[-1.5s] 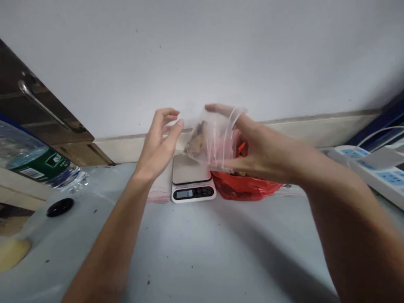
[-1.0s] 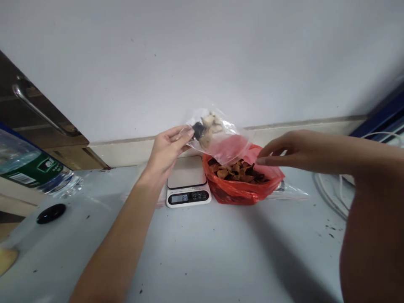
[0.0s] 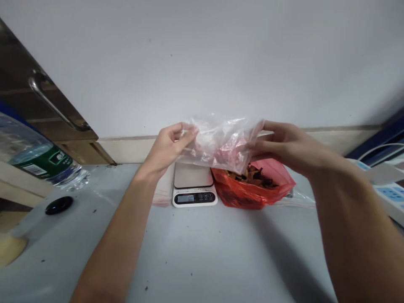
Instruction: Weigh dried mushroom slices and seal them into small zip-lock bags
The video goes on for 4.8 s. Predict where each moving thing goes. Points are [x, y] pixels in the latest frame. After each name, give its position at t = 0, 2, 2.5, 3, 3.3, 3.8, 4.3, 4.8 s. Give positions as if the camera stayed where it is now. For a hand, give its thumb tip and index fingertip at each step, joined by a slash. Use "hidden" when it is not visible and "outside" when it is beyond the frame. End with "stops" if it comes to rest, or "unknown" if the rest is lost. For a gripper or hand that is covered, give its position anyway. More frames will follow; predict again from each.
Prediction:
small clear zip-lock bag: [298, 197] [298, 197] [299, 193] [283, 186] [265, 179] [214, 156] [207, 171] [208, 174]
left hand: [206, 129]/[199, 133] [218, 161]/[224, 155] [247, 177]/[246, 171] [249, 156]/[247, 150] [247, 145]/[238, 150] [191, 138]/[184, 130] [215, 168]/[209, 184] [213, 169]/[212, 178]
right hand: [237, 149]/[247, 145] [278, 157]/[282, 158] [285, 179]/[290, 179] unknown

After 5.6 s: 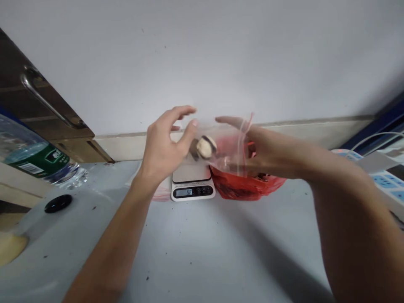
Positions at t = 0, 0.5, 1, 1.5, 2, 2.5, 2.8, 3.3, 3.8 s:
small clear zip-lock bag: [220, 147] [238, 126] [256, 137] [249, 127] [242, 116] [200, 129] [145, 165] [147, 181] [157, 182]
left hand: [197, 125]/[198, 119] [218, 119]/[211, 117] [232, 118]/[239, 113] [229, 111]/[229, 104] [215, 122]/[212, 101] [170, 119]/[166, 124] [138, 152]/[136, 158] [153, 173]/[158, 164] [168, 186]/[165, 160]

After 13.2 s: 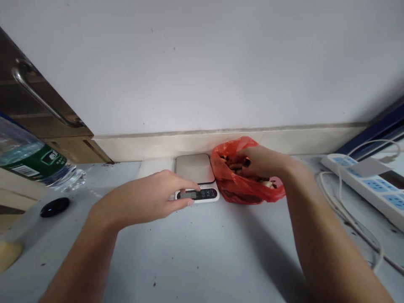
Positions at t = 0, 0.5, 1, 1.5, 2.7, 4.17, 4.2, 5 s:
small clear zip-lock bag: [156, 167] [156, 167] [156, 167] [156, 167] [156, 167] [150, 179] stops
handful of dried mushroom slices: hidden [255, 162] [230, 154] [196, 169] [194, 171] stops
small pale mushroom piece: hidden hidden hidden hidden [197, 167] [201, 156] [201, 156] [236, 156]
left hand: [189, 200]/[195, 200] [175, 194]/[183, 188] [166, 188]/[171, 177] [161, 186]/[168, 176] [138, 192]/[153, 187] [148, 168]/[155, 167] stops
right hand: [243, 173]/[232, 170] [247, 162]/[246, 166] [231, 153]/[229, 154] [196, 169]/[189, 158] [233, 150]/[220, 143] [201, 157]/[201, 157] [201, 157]/[201, 156] [237, 152]/[233, 154]

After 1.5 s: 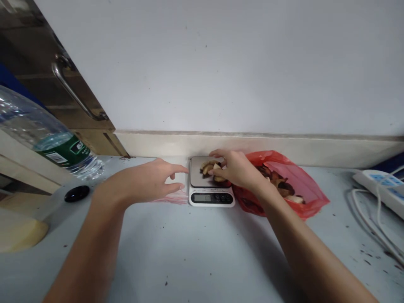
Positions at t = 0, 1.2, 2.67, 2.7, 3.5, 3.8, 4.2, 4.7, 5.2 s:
small clear zip-lock bag: [169, 176] [169, 176] [170, 176] [171, 176] [171, 175] [183, 162] [192, 164] [188, 171] [172, 178]
small pale mushroom piece: hidden [214, 168] [221, 158] [221, 158] [260, 161] hidden hidden hidden hidden
left hand: [178, 185]/[184, 174] [155, 187]/[168, 184] [167, 165]/[172, 165] [167, 165]/[172, 165] [167, 163]/[172, 165] [180, 157]/[182, 147] [206, 182]/[206, 138] [198, 194]/[202, 141] [174, 188]/[183, 165]
right hand: [213, 171]/[206, 158] [255, 154]/[241, 146] [222, 159]/[222, 159] [222, 159]/[222, 159] [262, 158]/[258, 160] [214, 159]/[203, 157] [207, 165]/[216, 175] [199, 175]/[193, 165] [216, 182]/[212, 182]

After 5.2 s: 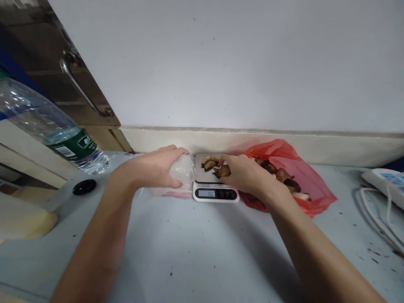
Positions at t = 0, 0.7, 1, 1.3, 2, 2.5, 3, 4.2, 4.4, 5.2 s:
small clear zip-lock bag: [177, 173] [176, 168] [180, 172] [183, 171] [207, 176] [212, 169] [214, 169] [202, 166] [241, 158] [326, 187]
handful of dried mushroom slices: [217, 167] [210, 162] [211, 170] [207, 162] [212, 185] [213, 180] hidden [204, 174] [231, 166] hidden
left hand: [179, 183]/[187, 160] [182, 175]/[184, 151] [184, 182]/[189, 161] [189, 182]/[192, 168] [199, 165]/[198, 159] [197, 148]/[192, 148] [213, 158]/[211, 169] [185, 144]/[182, 151] [255, 130]/[245, 142] [289, 200]/[281, 198]
right hand: [220, 177]/[216, 178] [208, 163]/[202, 156] [221, 166]/[211, 168] [215, 160]/[210, 164] [208, 159]/[224, 158] [225, 153]/[244, 159] [206, 160]/[221, 170] [278, 144]/[301, 150] [276, 173]/[264, 152] [316, 199]/[293, 171]

